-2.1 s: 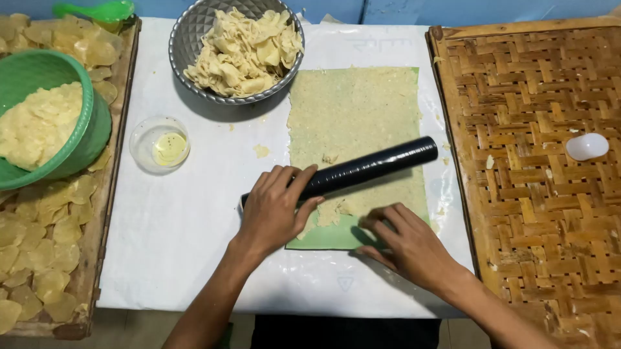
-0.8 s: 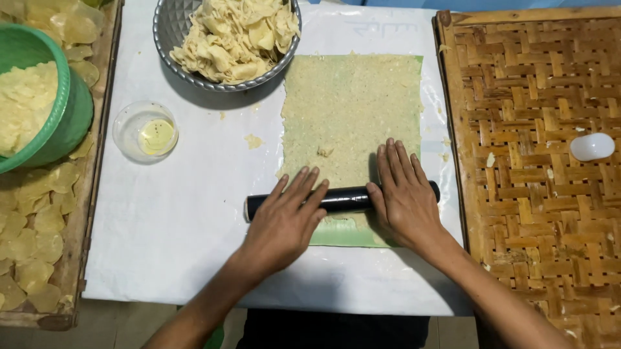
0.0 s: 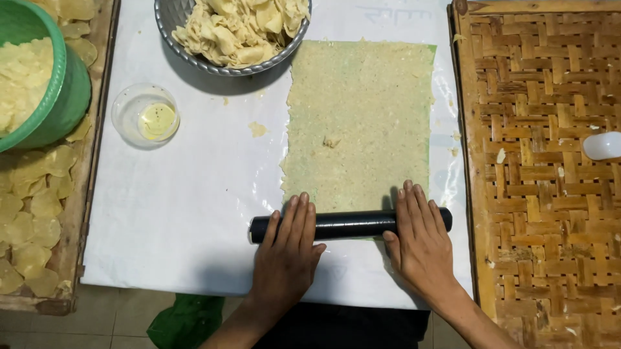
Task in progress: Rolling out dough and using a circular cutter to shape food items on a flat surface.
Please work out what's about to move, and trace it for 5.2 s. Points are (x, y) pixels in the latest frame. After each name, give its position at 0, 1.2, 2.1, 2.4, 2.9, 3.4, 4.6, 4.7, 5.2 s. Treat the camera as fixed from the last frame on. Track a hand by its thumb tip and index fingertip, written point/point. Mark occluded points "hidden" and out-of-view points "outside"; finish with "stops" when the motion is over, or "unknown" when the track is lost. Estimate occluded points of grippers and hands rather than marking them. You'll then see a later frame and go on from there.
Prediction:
black rolling pin: (350, 225) (354, 239) (354, 240) (357, 239) (314, 183) (328, 182) (327, 197) (328, 187) (326, 169)
small dough lump: (331, 142) hidden (310, 190) (314, 198) hidden hidden hidden hidden hidden
left hand: (323, 241)/(311, 205) (323, 251)/(321, 230) (326, 253)/(321, 235) (330, 253)/(323, 232) (281, 205)/(283, 172) (301, 200)/(304, 167) (313, 207)/(295, 170) (307, 175)/(286, 141) (306, 147)/(283, 114)
right hand: (388, 230)/(399, 193) (342, 160)/(334, 136) (316, 193)/(315, 188) (338, 215)/(330, 191) (386, 229)/(379, 220) (348, 152)/(358, 123) (350, 191)/(361, 150) (351, 171)/(365, 132) (322, 128)/(333, 88)

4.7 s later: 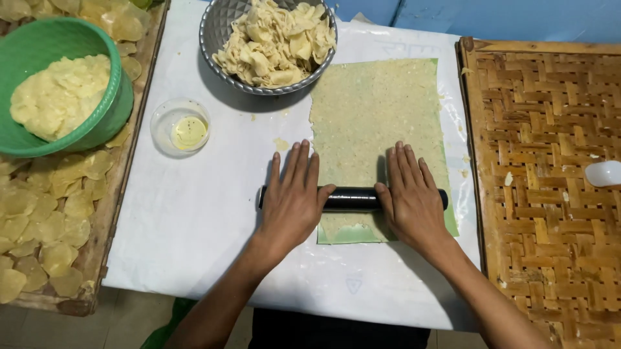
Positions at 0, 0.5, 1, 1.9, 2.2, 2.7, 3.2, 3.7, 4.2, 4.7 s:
black rolling pin: (353, 199) (352, 182) (360, 182) (362, 180) (361, 179) (362, 176) (356, 176) (358, 190) stops
left hand: (336, 186)/(316, 155) (336, 160)/(314, 130) (336, 156)/(318, 130) (336, 155)/(320, 131) (336, 153)/(319, 130) (334, 149)/(319, 126) (330, 145)/(320, 123) (348, 200)/(337, 165) (341, 209)/(348, 178) (346, 194)/(338, 164)
right hand: (375, 185)/(389, 150) (352, 143)/(363, 109) (327, 45)/(326, 42) (341, 43)/(338, 44) (341, 54)/(325, 37) (357, 79)/(352, 53) (361, 214)/(354, 211) (369, 238)/(356, 218) (357, 228)/(361, 216) (366, 169)/(380, 137)

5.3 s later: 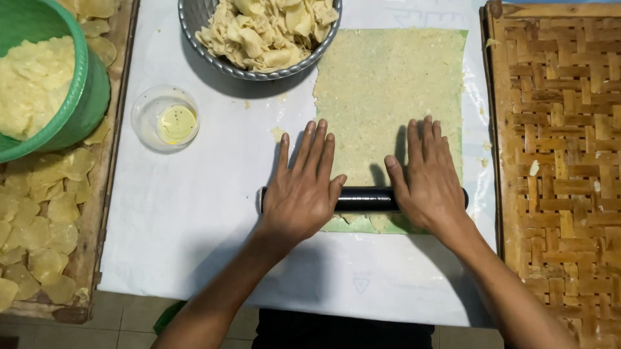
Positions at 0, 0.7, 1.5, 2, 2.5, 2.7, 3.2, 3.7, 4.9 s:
black rolling pin: (365, 199) (364, 237) (348, 185) (308, 179) (295, 167) (299, 170) (319, 165) (333, 185) (343, 213)
thin dough shred: hidden hidden (349, 235) (342, 238) (330, 226) (326, 203) (319, 206) (328, 213) hidden
left hand: (348, 176)/(333, 136) (338, 274)/(338, 239) (289, 245)/(291, 213) (272, 231)/(281, 211) (259, 222)/(268, 204) (263, 223)/(270, 202) (290, 227)/(283, 200) (302, 227)/(291, 193) (318, 237)/(301, 195)
right hand: (385, 159)/(411, 124) (397, 261)/(409, 226) (378, 256)/(375, 240) (359, 244)/(348, 234) (335, 229)/(330, 227) (325, 208)/(330, 203) (319, 208)/(326, 210) (338, 227)/(329, 216) (358, 210)/(363, 170)

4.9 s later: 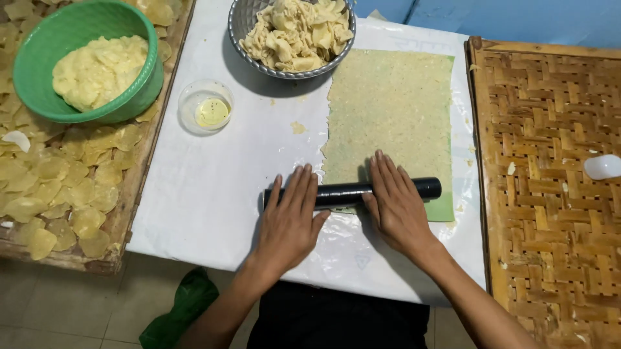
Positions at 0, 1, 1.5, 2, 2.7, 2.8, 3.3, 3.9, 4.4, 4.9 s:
black rolling pin: (352, 194) (352, 245) (347, 235) (351, 237) (376, 218) (383, 206) (380, 203) (376, 220) (375, 232) (345, 141)
green mat with flattened dough: (389, 133) (389, 133) (389, 133) (389, 133) (389, 133) (389, 133) (389, 133) (389, 133) (389, 133) (382, 120)
flat dough scrap: (297, 127) (297, 127) (331, 156) (370, 188) hidden hidden hidden hidden hidden hidden
left hand: (329, 212)/(316, 175) (333, 252)/(319, 227) (323, 242)/(315, 219) (321, 244)/(314, 220) (348, 224)/(338, 198) (354, 215)/(348, 187) (360, 211)/(342, 170) (358, 249)/(340, 206) (347, 237)/(336, 217) (320, 160)/(303, 136)
right hand: (365, 194)/(371, 158) (398, 232)/(396, 217) (303, 132)/(302, 139) (374, 192)/(370, 188) (393, 196)/(387, 194) (396, 190)/(397, 188) (394, 195)/(405, 156) (388, 234)/(402, 194) (452, 226)/(464, 205) (432, 214)/(448, 204)

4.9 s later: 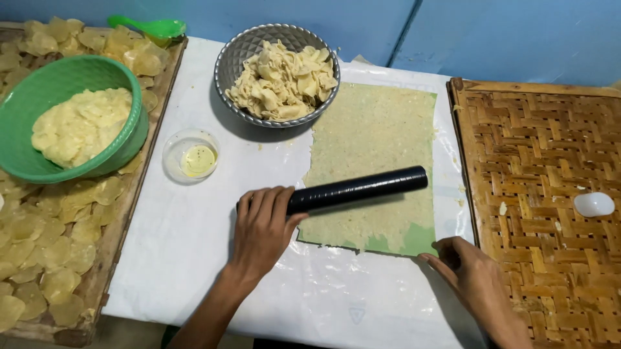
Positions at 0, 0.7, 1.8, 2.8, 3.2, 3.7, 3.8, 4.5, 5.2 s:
black rolling pin: (333, 194) (335, 177) (338, 172) (333, 174) (340, 175) (342, 177) (346, 177) (395, 221) (389, 220)
ragged dough clump: hidden hidden hidden (354, 123) (421, 218) (416, 225) (416, 223) hidden hidden
left hand: (309, 212)/(291, 189) (314, 191)/(304, 167) (313, 188)/(304, 166) (316, 188)/(304, 166) (318, 189)/(306, 167) (321, 193)/(307, 170) (322, 195)/(309, 171) (367, 230)/(372, 206) (375, 226)/(377, 192)
right hand: (425, 262)/(440, 251) (332, 91)/(335, 88) (341, 89)/(340, 88) (358, 130)/(349, 119) (425, 219)/(419, 206) (428, 245)/(416, 214) (433, 258)/(424, 220) (437, 237)/(436, 228) (424, 216)/(437, 185)

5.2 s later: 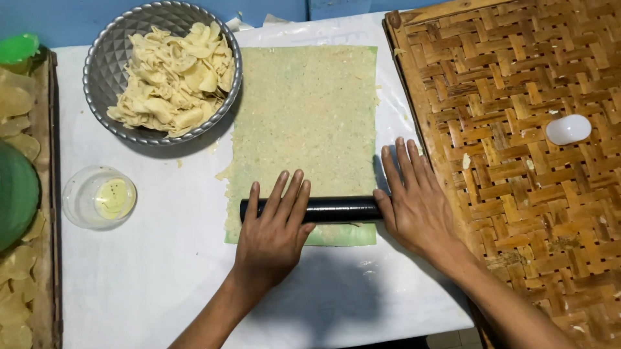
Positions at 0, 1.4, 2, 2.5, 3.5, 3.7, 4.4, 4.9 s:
black rolling pin: (335, 208) (336, 212) (345, 253) (341, 288) (345, 288) (346, 284) (328, 231) (321, 217)
left hand: (317, 223)/(311, 183) (322, 176)/(298, 139) (325, 273)/(309, 234) (313, 304)/(320, 296) (332, 301)/(324, 281) (336, 295)/(329, 268) (316, 245)/(317, 217) (323, 239)/(304, 193)
right hand: (376, 191)/(384, 149) (370, 171)/(385, 135) (385, 265)/(394, 223) (391, 280)/(386, 258) (373, 218)/(372, 211) (374, 216)/(374, 207) (390, 198)/(389, 186) (374, 200)/(383, 159)

